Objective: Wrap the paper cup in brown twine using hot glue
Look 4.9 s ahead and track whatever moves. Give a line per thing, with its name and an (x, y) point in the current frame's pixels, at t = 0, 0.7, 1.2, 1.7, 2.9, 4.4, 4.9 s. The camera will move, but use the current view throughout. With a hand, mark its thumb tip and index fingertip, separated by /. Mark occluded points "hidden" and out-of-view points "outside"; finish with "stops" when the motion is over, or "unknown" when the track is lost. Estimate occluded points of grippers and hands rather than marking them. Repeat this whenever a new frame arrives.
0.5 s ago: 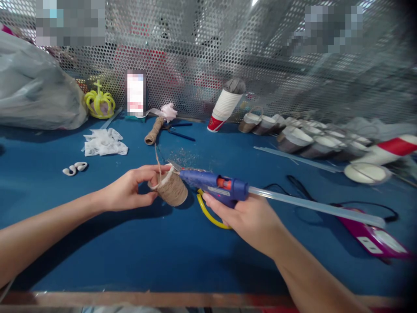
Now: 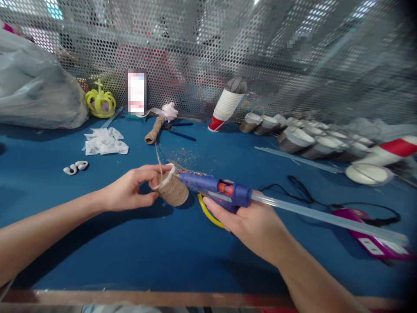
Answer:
twine-wrapped paper cup: (172, 187) (171, 188) (172, 187) (172, 188) (169, 188) (175, 191) (177, 197)
blue hot glue gun: (218, 190) (218, 194) (222, 190) (209, 152) stops
left hand: (156, 194)/(153, 193) (156, 194)/(153, 193) (157, 193)/(153, 192) (158, 193)/(153, 192) (161, 186)/(155, 187) (164, 195)/(152, 194) (170, 202)/(170, 197)
right hand: (211, 203)/(201, 201) (209, 206)/(200, 207) (207, 200)/(206, 207) (206, 149)/(211, 159) (177, 158)/(179, 162) (177, 158)/(179, 166) (183, 168)/(175, 177)

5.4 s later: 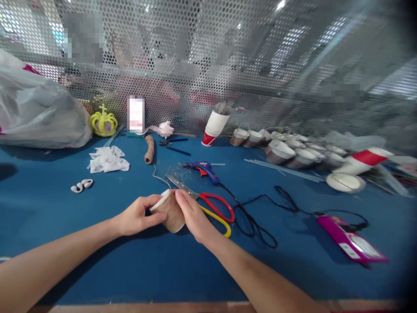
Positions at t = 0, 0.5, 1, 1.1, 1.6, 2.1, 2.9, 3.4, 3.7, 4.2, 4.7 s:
left hand: (167, 216)/(171, 210) (166, 215)/(167, 211) (164, 214)/(170, 208) (169, 209)/(173, 205) (169, 213)/(175, 208) (163, 215)/(168, 211) (164, 217)/(166, 214) (163, 215)/(164, 213) (163, 215)/(164, 213) (162, 206)/(161, 210) (160, 208)/(157, 213)
right hand: (176, 190)/(168, 193) (170, 192)/(165, 191) (169, 192)/(165, 188) (173, 189)/(169, 186) (177, 188)/(171, 187) (171, 194)/(167, 186) (167, 187)/(170, 188) (167, 188)/(171, 189) (167, 186)/(169, 188) (164, 191)/(164, 185) (190, 165)/(194, 161)

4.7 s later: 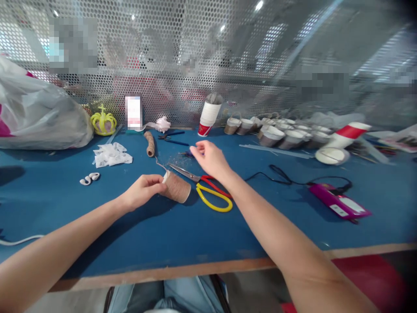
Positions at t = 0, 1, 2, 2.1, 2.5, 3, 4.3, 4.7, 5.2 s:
blue hot glue gun: (199, 155) (205, 155) (200, 176) (200, 177) (201, 178) (201, 178) (201, 176) (200, 179) (199, 186)
right hand: (190, 150)/(193, 147) (198, 171)/(195, 166) (195, 185)/(205, 197) (195, 186)/(204, 198) (196, 186)/(205, 196) (196, 187)/(207, 199) (194, 185)/(208, 201) (194, 190)/(206, 205) (195, 193)/(205, 206)

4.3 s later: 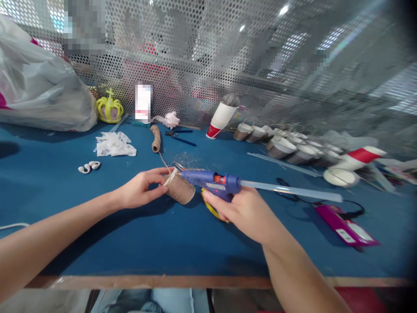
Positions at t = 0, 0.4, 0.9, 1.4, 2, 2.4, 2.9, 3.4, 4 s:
blue hot glue gun: (214, 183) (212, 185) (210, 193) (214, 189) (210, 196) (205, 199) (215, 183) (215, 182) (215, 189)
right hand: (204, 191)/(219, 211) (204, 196)/(216, 215) (205, 200)/(215, 216) (206, 197)/(215, 211) (205, 202)/(212, 215) (203, 206)/(204, 212) (208, 193)/(218, 209) (208, 192)/(218, 208) (207, 199)/(214, 211)

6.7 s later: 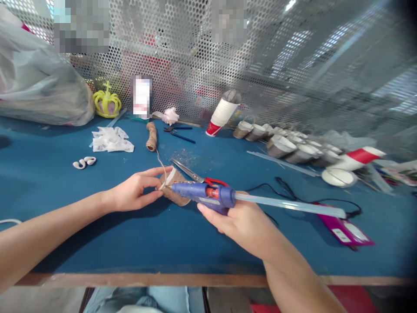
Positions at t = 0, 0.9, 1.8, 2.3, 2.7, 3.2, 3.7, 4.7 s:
twine-wrapped paper cup: (175, 188) (177, 189) (176, 190) (175, 191) (173, 192) (176, 195) (178, 197) (171, 196)
blue hot glue gun: (207, 194) (210, 176) (210, 165) (211, 160) stops
spool of brown twine: (152, 136) (152, 136) (152, 136) (143, 139) (136, 139) stops
left hand: (162, 192)/(166, 197) (162, 193)/(164, 199) (161, 193)/(160, 199) (162, 192)/(161, 197) (162, 190)/(161, 197) (163, 193)/(166, 197) (163, 194)/(167, 198) (170, 202)/(175, 186)
right hand: (202, 204)/(209, 217) (203, 185)/(213, 200) (178, 151)/(185, 164) (176, 157)/(176, 158) (183, 164)/(183, 166) (184, 166)/(184, 170) (181, 168)/(183, 172) (176, 173)/(177, 178)

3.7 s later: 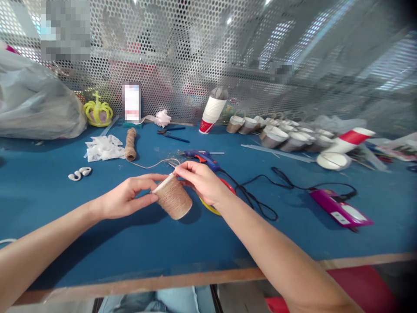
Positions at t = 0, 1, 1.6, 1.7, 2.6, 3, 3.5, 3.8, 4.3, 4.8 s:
twine-wrapped paper cup: (173, 197) (167, 198) (163, 196) (164, 197) (164, 195) (168, 192) (168, 190) (166, 188) stops
blue hot glue gun: (204, 158) (204, 158) (204, 158) (204, 158) (204, 158) (199, 157) (211, 152) (208, 172) (199, 182) (196, 189)
left hand: (158, 196)/(163, 200) (165, 203)/(170, 187) (165, 201)/(167, 193) (166, 203)/(165, 197) (158, 193)/(160, 195) (159, 193)/(160, 196) (158, 192)/(157, 196) (157, 187)/(158, 191) (156, 184)/(156, 187) (157, 184)/(156, 188)
right hand: (174, 169)/(176, 172) (169, 174)/(171, 179) (169, 176)/(168, 179) (169, 176)/(167, 178) (168, 174)/(167, 175) (203, 163)/(204, 164) (201, 161)/(203, 166) (197, 184)/(198, 192) (190, 193)/(199, 209) (188, 198)/(192, 201)

